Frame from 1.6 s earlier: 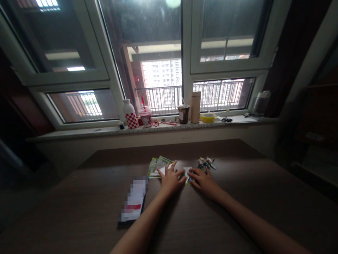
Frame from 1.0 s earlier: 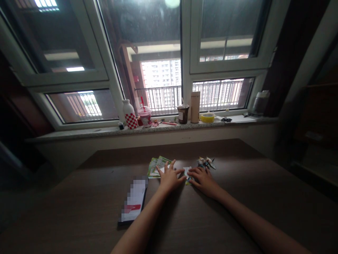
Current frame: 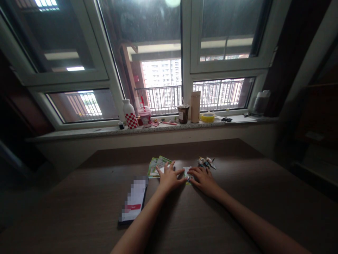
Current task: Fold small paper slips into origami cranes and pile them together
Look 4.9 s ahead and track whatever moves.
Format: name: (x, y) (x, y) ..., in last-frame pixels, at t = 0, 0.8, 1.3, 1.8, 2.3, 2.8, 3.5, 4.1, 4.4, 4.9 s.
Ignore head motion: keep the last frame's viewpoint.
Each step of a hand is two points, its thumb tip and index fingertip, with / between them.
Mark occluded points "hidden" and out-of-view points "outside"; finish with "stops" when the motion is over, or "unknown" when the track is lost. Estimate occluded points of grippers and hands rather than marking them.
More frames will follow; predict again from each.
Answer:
right hand: (189, 179)/(187, 174) (192, 172)/(190, 172) (192, 173)/(192, 174) (192, 174)/(190, 173) (192, 174)/(191, 174) (193, 176)/(191, 175) (195, 182)/(191, 175) (195, 178)/(194, 178) (195, 176)/(192, 175) (195, 174)/(192, 170)

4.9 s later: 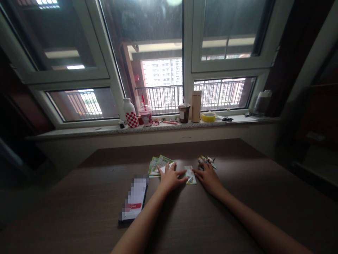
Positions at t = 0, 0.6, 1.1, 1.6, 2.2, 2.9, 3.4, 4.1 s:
right hand: (196, 174)/(192, 170) (195, 171)/(192, 166) (195, 172)/(192, 170) (194, 173)/(193, 171) (195, 179)/(192, 172) (196, 181)/(194, 173) (197, 175)/(193, 173) (196, 171)/(193, 167)

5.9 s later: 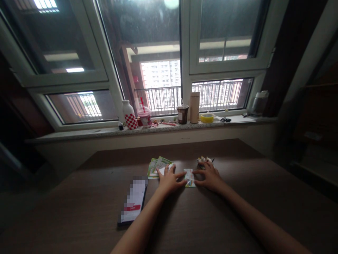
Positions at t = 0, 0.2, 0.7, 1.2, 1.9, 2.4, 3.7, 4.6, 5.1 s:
right hand: (195, 182)/(193, 173) (195, 185)/(193, 173) (195, 188)/(194, 173) (196, 178)/(194, 177) (195, 172)/(192, 169) (195, 174)/(192, 172) (195, 186)/(192, 172) (196, 177)/(194, 177) (196, 173)/(192, 170)

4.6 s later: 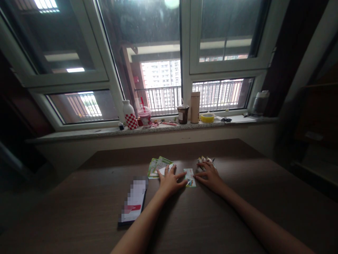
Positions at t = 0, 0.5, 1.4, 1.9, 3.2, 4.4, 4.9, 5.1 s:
right hand: (196, 177)/(194, 177) (196, 173)/(193, 170) (196, 177)/(190, 175) (195, 178)/(191, 176) (193, 174)/(193, 172) (191, 178)/(188, 176) stops

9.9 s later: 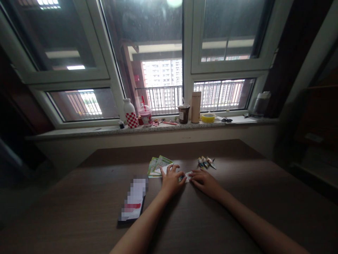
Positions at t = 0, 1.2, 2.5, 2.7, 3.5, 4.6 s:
right hand: (193, 181)/(188, 181) (194, 179)/(190, 180) (196, 174)/(193, 172) (196, 172)/(195, 171) (197, 173)/(195, 172) (193, 180)/(197, 174)

